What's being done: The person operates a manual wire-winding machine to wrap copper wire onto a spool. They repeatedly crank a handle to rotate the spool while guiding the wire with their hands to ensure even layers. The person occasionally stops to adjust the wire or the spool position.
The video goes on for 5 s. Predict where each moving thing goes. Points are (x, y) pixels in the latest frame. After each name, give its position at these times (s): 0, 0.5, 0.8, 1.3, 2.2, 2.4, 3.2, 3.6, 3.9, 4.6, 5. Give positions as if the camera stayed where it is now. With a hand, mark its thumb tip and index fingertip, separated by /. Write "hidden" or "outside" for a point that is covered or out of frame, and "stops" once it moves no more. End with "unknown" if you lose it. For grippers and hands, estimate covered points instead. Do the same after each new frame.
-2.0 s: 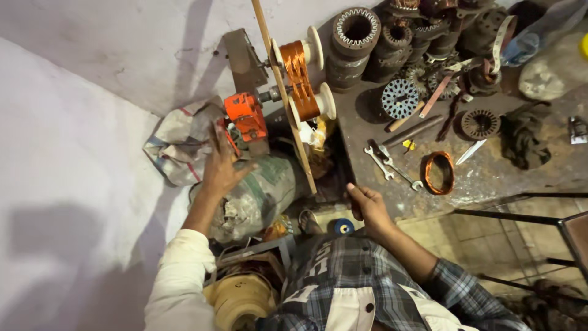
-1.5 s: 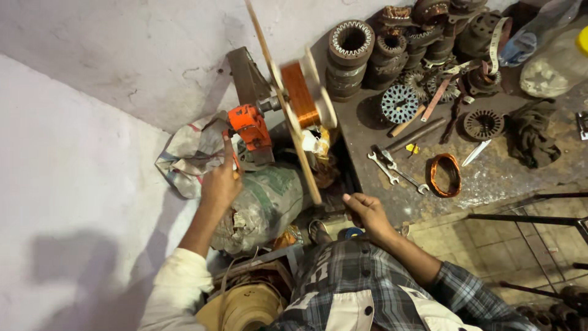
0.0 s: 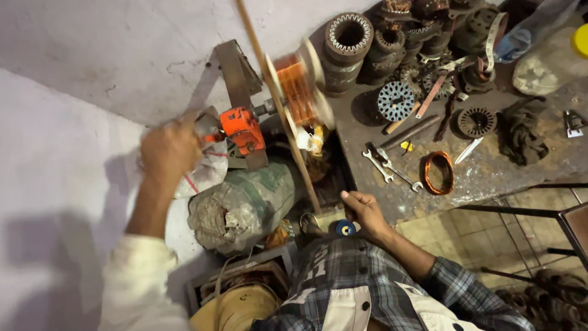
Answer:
copper wire spool on wooden bar: (297, 94) (297, 99) (300, 100) (301, 101) (303, 97) (307, 100) (302, 97) (305, 96) (309, 103) stops
orange crank with wooden handle: (195, 143) (224, 145) (218, 163) (222, 142) (232, 158) (209, 155) (200, 147) (226, 152) (214, 159) (223, 166) (225, 140)
left hand: (196, 133)/(195, 116) (235, 141)/(226, 135) (212, 175)/(208, 146) (230, 128)/(225, 125) (241, 167)/(232, 165) (205, 153)/(192, 117) (199, 141)/(193, 117) (242, 147)/(235, 140) (204, 161)/(197, 137) (210, 171)/(210, 147) (233, 121)/(225, 124)
right hand: (345, 193)/(349, 209) (345, 194)/(348, 210) (346, 194)/(346, 209) (349, 196)/(348, 211) (353, 193)/(352, 210) (351, 193)/(353, 211) (349, 193)/(351, 212) (353, 194)/(356, 214) (353, 194)/(356, 213) (356, 194)/(362, 213) (358, 193)/(360, 214)

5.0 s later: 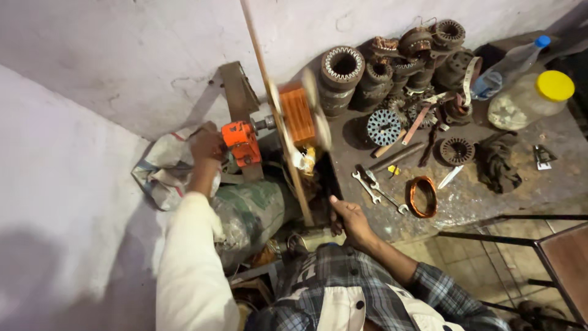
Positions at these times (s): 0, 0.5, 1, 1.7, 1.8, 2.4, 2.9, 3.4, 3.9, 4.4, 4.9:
orange crank with wooden handle: (217, 143) (202, 129) (223, 173) (226, 168) (220, 171) (223, 158) (209, 120) (220, 166) (220, 145) (207, 129) (227, 167)
left hand: (226, 127)/(218, 129) (197, 121)/(188, 100) (227, 191)/(222, 182) (236, 182)/(226, 180) (222, 194)/(217, 183) (236, 162)/(229, 161) (209, 103)/(197, 79) (213, 185)/(213, 172) (232, 136)/(221, 125) (201, 118)/(190, 89) (234, 190)/(227, 177)

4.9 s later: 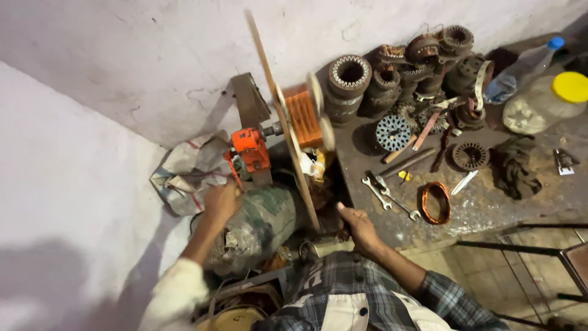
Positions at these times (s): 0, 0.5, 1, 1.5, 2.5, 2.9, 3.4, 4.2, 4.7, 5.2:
copper wire spool on wooden bar: (302, 120) (310, 121) (308, 124) (314, 123) (316, 126) (316, 123) (319, 132) (317, 116) (316, 122) (317, 124)
orange crank with wooden handle: (233, 173) (224, 133) (228, 172) (227, 135) (225, 151) (231, 134) (241, 169) (252, 186) stops
left hand: (240, 195)/(234, 183) (223, 115)/(212, 98) (223, 190)/(221, 166) (229, 112)/(218, 93) (215, 137)/(208, 117) (234, 117)/(226, 108) (256, 172)/(244, 169) (319, 185)/(317, 174) (323, 195)/(313, 183) (337, 233)/(325, 202)
right hand: (341, 204)/(344, 226) (346, 205)/(349, 229) (346, 201)/(351, 227) (347, 198)/(352, 222) (347, 200)/(342, 217) (349, 202)/(351, 225) (349, 188)/(353, 212) (343, 193)/(343, 208) (403, 211)/(394, 172) (357, 215)/(354, 211)

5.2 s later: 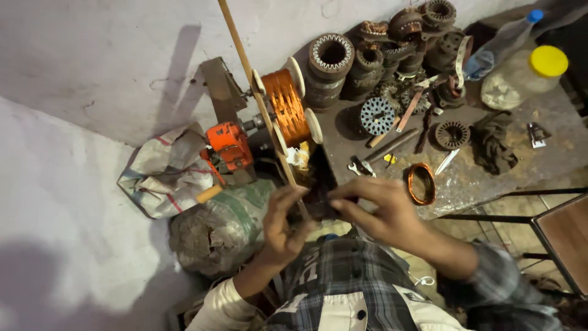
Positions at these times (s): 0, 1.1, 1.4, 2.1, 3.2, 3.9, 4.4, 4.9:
copper wire spool on wooden bar: (286, 109) (292, 112) (296, 112) (298, 112) (278, 95) (283, 107) (295, 112) (308, 100)
left hand: (315, 223)/(300, 193) (326, 152)/(305, 123) (330, 150)/(310, 122) (307, 118)/(306, 109) unknown
right hand: (333, 205)/(330, 201) (317, 114)/(309, 114) (317, 115)/(312, 121) (322, 110)/(319, 111) (284, 116)/(281, 116) (285, 120)/(284, 119) (306, 116)/(310, 116) (328, 101)/(327, 102)

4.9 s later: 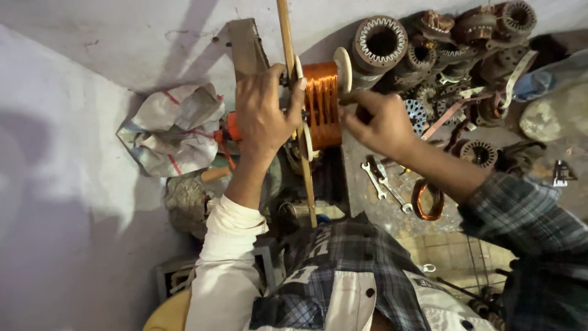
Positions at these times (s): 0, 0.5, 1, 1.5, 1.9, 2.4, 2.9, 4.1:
right hand: (344, 109)/(343, 108) (343, 105)/(340, 107) (344, 103)/(345, 98) (347, 101)/(344, 106) (341, 106)/(339, 99) (348, 103)/(342, 104) (346, 103)/(342, 109) (344, 122)/(342, 123)

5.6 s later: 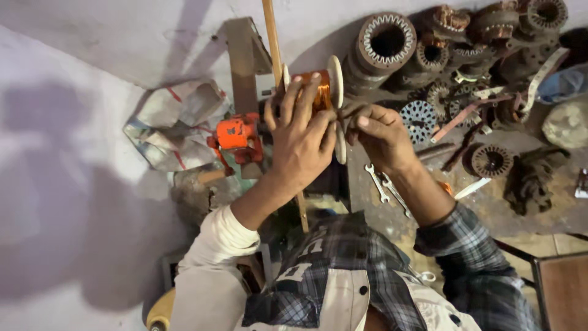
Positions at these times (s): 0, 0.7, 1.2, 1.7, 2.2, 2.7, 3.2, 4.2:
copper wire spool on wooden bar: (312, 109) (311, 107) (315, 116) (315, 112) (317, 114) (320, 102) (317, 111) (305, 92)
orange crank with wooden handle: (221, 166) (221, 166) (221, 166) (221, 166) (221, 166) (219, 158) (214, 163) (211, 131)
left hand: (334, 124)/(327, 118) (339, 118)/(324, 120) (293, 99)/(263, 72) (289, 92)/(271, 54) (283, 97)/(259, 62) (230, 165)/(223, 145) (214, 179)/(218, 146) (236, 131)/(222, 120)
right hand: (361, 120)/(353, 123) (368, 170)/(358, 173) (392, 170)/(394, 157) (322, 126)/(324, 116) (343, 167)/(332, 156) (356, 197)/(350, 203) (341, 195)/(340, 213) (338, 204)/(337, 223)

